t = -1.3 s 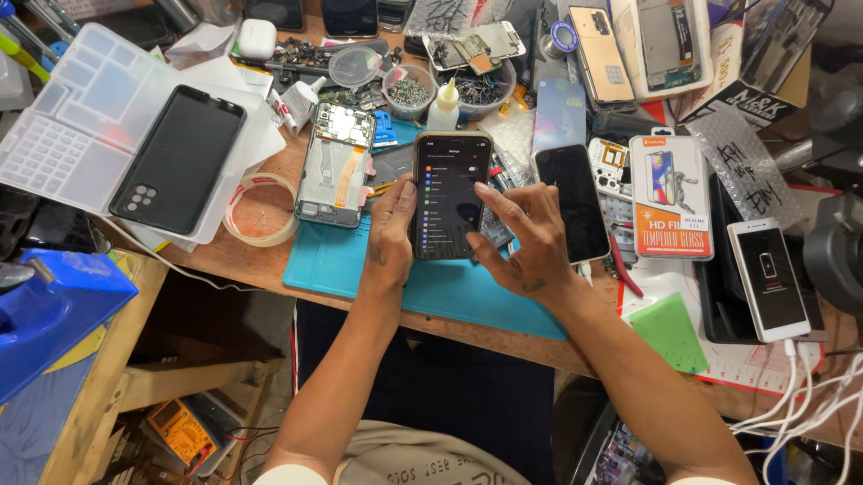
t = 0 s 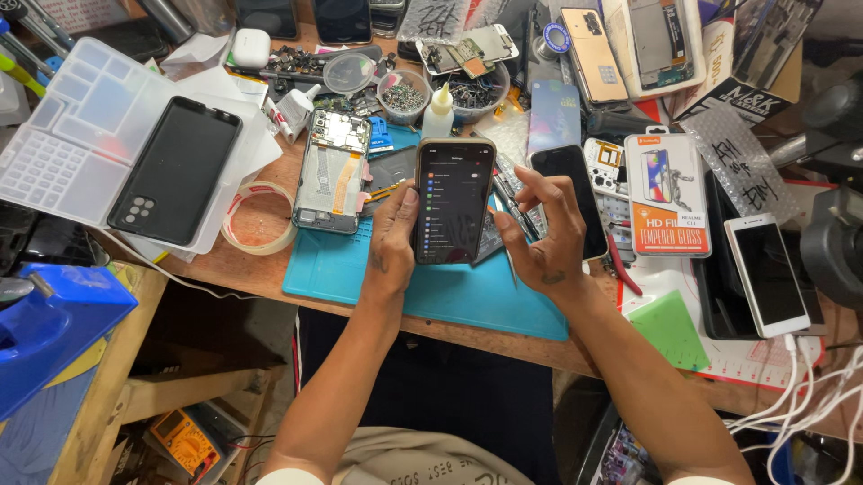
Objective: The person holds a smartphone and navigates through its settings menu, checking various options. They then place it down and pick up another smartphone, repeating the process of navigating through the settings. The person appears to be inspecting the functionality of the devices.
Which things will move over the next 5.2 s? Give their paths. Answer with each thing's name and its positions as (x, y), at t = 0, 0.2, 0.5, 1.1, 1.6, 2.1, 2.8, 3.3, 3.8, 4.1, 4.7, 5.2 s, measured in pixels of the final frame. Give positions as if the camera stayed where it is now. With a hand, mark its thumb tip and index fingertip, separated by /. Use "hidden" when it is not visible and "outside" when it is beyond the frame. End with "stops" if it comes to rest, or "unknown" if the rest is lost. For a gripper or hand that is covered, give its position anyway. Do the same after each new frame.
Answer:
smartphone in tan case with lit screen: (452, 201) (450, 200) (451, 201) (450, 201) (450, 201) (448, 201) (448, 201) (443, 198) (441, 198) (440, 199) (440, 199) (433, 181)
left hand: (411, 189)/(441, 187) (407, 189)/(435, 184) (407, 190)/(437, 187) (405, 191)/(432, 181) (404, 191)/(431, 181) (401, 191)/(431, 182) (407, 193)/(431, 178) (402, 192)/(425, 176) (402, 193)/(425, 179) (399, 193)/(422, 177) (400, 195)/(425, 180) (389, 179)/(415, 164)
right hand: (502, 213)/(521, 169) (500, 212)/(507, 202) (472, 237)/(477, 195) (486, 233)/(508, 238) (612, 186)/(558, 248) (562, 208)/(527, 247) (497, 215)/(499, 209) (569, 171)/(575, 160) (533, 220)/(590, 160) (532, 224)/(582, 141) (536, 220)/(608, 134) (633, 147)/(669, 117)

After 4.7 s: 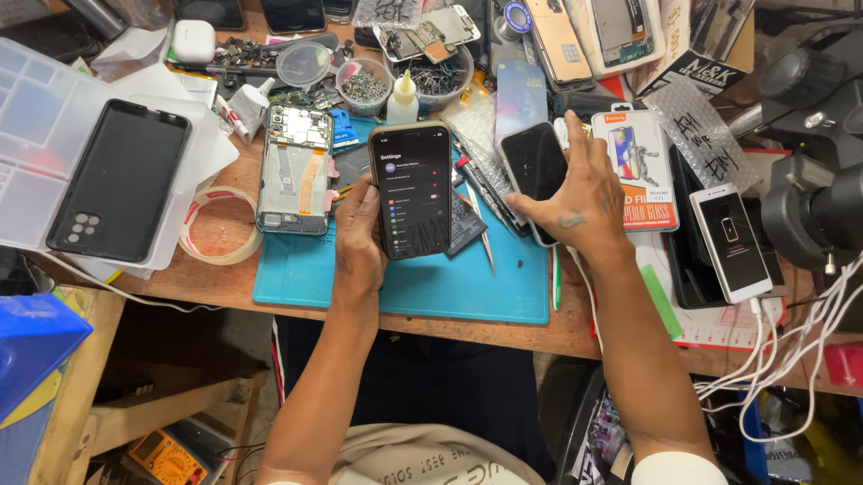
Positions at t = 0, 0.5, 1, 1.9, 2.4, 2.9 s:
smartphone in tan case with lit screen: (413, 190) (403, 172) (410, 164) (408, 99) (470, 178) (475, 206)
left hand: (371, 189)/(395, 171) (358, 173)/(383, 155) (367, 169)/(392, 152) (358, 102)/(378, 74) (427, 173)/(452, 157) (434, 200)/(461, 183)
right hand: (511, 205)/(576, 113) (601, 125)/(633, 93) (576, 192)/(586, 162) (385, 326)/(384, 284) (495, 207)/(507, 182) (485, 213)/(505, 157)

